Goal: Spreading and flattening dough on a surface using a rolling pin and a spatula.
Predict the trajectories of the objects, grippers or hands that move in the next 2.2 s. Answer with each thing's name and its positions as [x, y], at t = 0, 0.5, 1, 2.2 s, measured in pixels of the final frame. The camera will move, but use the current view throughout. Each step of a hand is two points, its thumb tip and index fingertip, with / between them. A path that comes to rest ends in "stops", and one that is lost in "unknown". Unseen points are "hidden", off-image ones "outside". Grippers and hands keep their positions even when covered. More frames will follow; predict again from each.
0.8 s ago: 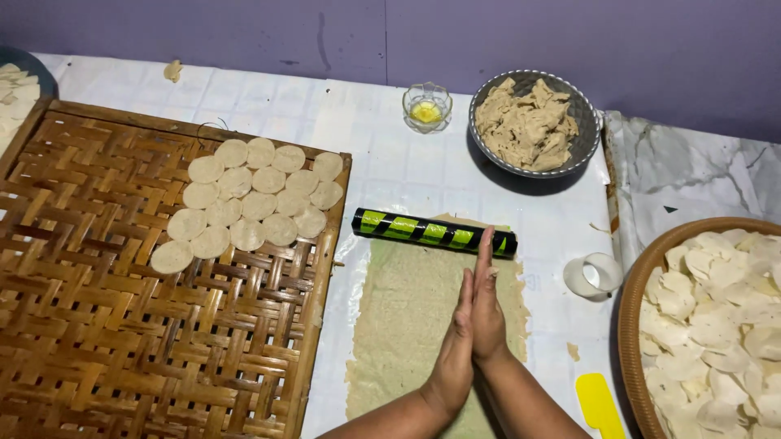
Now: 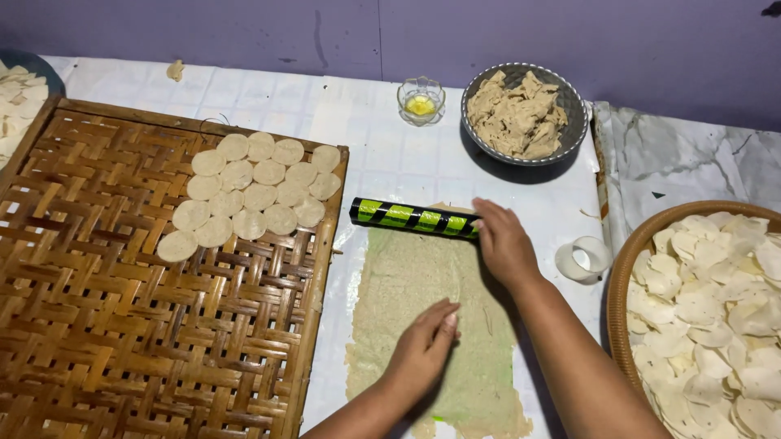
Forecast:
green and black striped rolling pin: [430, 221] [442, 268] [464, 319] [462, 411]
left hand: [453, 320]/[458, 309] [415, 263]/[389, 218] [437, 286]/[422, 250] [420, 418]/[412, 367]
right hand: [480, 222]/[474, 202] [499, 292]/[485, 255] [491, 290]/[501, 260] [500, 419]/[516, 373]

